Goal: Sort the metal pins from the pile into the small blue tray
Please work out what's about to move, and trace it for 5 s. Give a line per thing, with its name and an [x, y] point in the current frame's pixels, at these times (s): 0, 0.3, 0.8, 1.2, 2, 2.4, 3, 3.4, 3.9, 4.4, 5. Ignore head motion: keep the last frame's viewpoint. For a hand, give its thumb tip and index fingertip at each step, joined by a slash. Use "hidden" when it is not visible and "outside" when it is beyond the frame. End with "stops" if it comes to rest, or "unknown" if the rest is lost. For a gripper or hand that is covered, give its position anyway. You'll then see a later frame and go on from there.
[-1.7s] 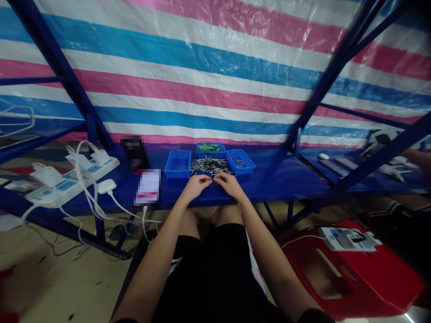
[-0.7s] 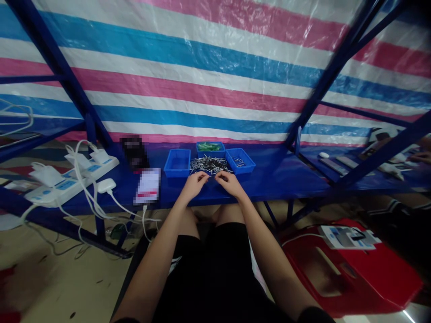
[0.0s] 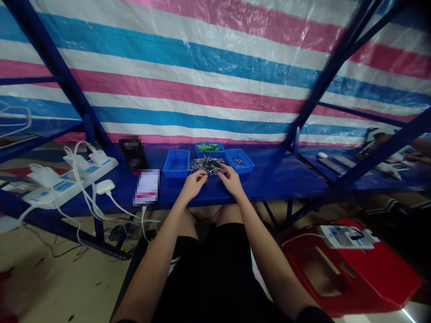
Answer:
left hand: [207, 177]/[208, 175] [200, 177]/[200, 175] [200, 177]/[195, 178] [199, 176]/[197, 178] [206, 180]/[205, 181] [208, 183]/[208, 183] [209, 178]/[207, 181] [213, 183]/[212, 184] [211, 181]/[212, 180] [212, 181]/[211, 182] [210, 179]/[210, 177]
right hand: [220, 173]/[221, 164] [222, 176]/[220, 171] [221, 176]/[220, 172] [220, 176]/[219, 173] [215, 179]/[213, 180] [213, 183]/[210, 184] [218, 175]/[216, 178] [214, 179]/[213, 182] [214, 180]/[213, 184] [215, 178]/[213, 178] [215, 178]/[214, 184]

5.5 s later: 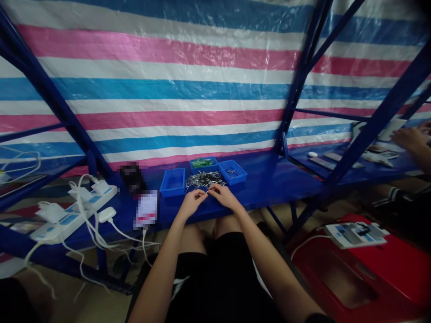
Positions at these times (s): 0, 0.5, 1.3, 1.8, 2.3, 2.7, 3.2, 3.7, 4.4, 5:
small metal pin: [207, 193] [208, 188] [220, 180] hidden hidden hidden hidden hidden hidden hidden
left hand: [207, 193]/[207, 195] [205, 191]/[205, 194] [200, 187]/[201, 187] [195, 191]/[196, 189] [192, 190]/[192, 193] [196, 189]/[196, 190] [203, 190]/[204, 189] [205, 193]/[209, 191] [207, 192]/[207, 192] [207, 193]/[207, 194]
right hand: [209, 191]/[208, 190] [212, 187]/[212, 190] [221, 182]/[217, 178] [216, 186]/[213, 186] [216, 185]/[214, 186] [216, 185]/[213, 186] [213, 187]/[211, 185] [212, 189]/[211, 191] [209, 192]/[209, 197] [212, 189]/[210, 192]

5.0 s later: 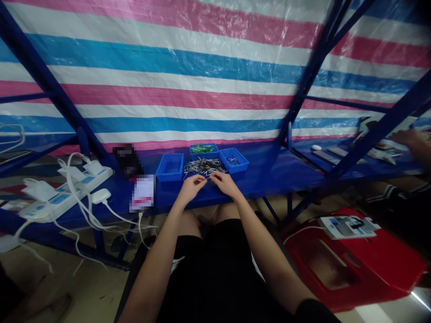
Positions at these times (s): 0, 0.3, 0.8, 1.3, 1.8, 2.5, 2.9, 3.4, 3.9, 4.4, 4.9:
right hand: [212, 177]/[209, 180] [209, 180]/[207, 184] [210, 180]/[209, 182] [210, 179]/[207, 178] [210, 180]/[208, 180] [219, 170]/[219, 169] [213, 169]/[211, 170] [210, 179]/[209, 180] [209, 182]/[207, 183] [210, 179]/[208, 177] [210, 180]/[208, 183]

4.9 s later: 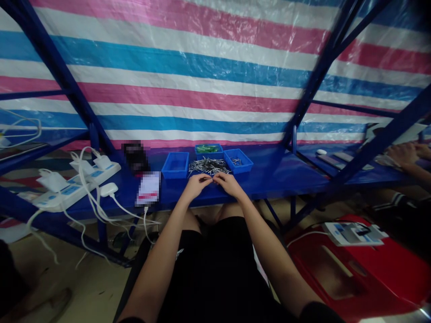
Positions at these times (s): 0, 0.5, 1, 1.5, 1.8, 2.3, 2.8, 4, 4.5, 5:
right hand: [215, 178]/[213, 181] [216, 177]/[213, 175] [213, 181]/[211, 183] [214, 179]/[212, 181] [215, 179]/[212, 174] [217, 176]/[215, 178] [217, 176]/[215, 180] [228, 176]/[224, 172] [226, 178]/[223, 175] [218, 178]/[215, 175]

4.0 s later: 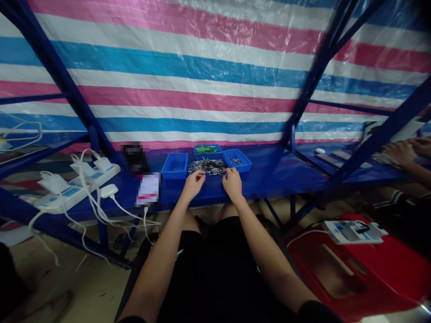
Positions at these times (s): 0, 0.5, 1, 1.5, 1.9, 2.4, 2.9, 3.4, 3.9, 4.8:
left hand: [205, 177]/[207, 175] [206, 177]/[207, 176] [206, 177]/[207, 176] [206, 177]/[207, 175] [212, 182]/[213, 178] [211, 184]/[211, 183] [207, 179]/[204, 179] [211, 180]/[208, 182] stops
right hand: [227, 176]/[223, 172] [225, 178]/[222, 175] [217, 179]/[214, 176] [223, 177]/[221, 175] [216, 178]/[216, 178] [216, 182]/[212, 181] [217, 179]/[211, 174] [214, 179]/[212, 179] [214, 178]/[213, 181] [212, 183]/[210, 184]

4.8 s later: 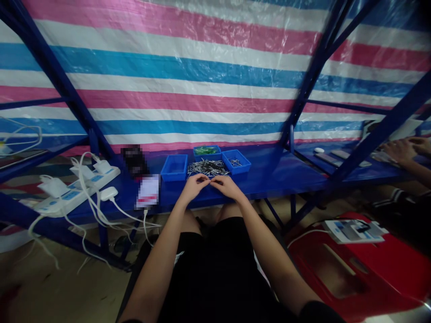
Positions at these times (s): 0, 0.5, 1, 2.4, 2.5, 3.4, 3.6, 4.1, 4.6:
small metal pin: [210, 180] [211, 179] [232, 163] hidden hidden hidden hidden hidden hidden
small metal pin: hidden hidden hidden hidden hidden [223, 173] [222, 172] [209, 179] [209, 179]
right hand: [212, 184]/[209, 185] [213, 181]/[211, 180] [233, 165]/[231, 162] [225, 177]/[225, 172] [225, 177]/[225, 173] [225, 173]/[223, 175] [223, 175]/[222, 177] [212, 178]/[210, 180] [209, 183]/[207, 185]

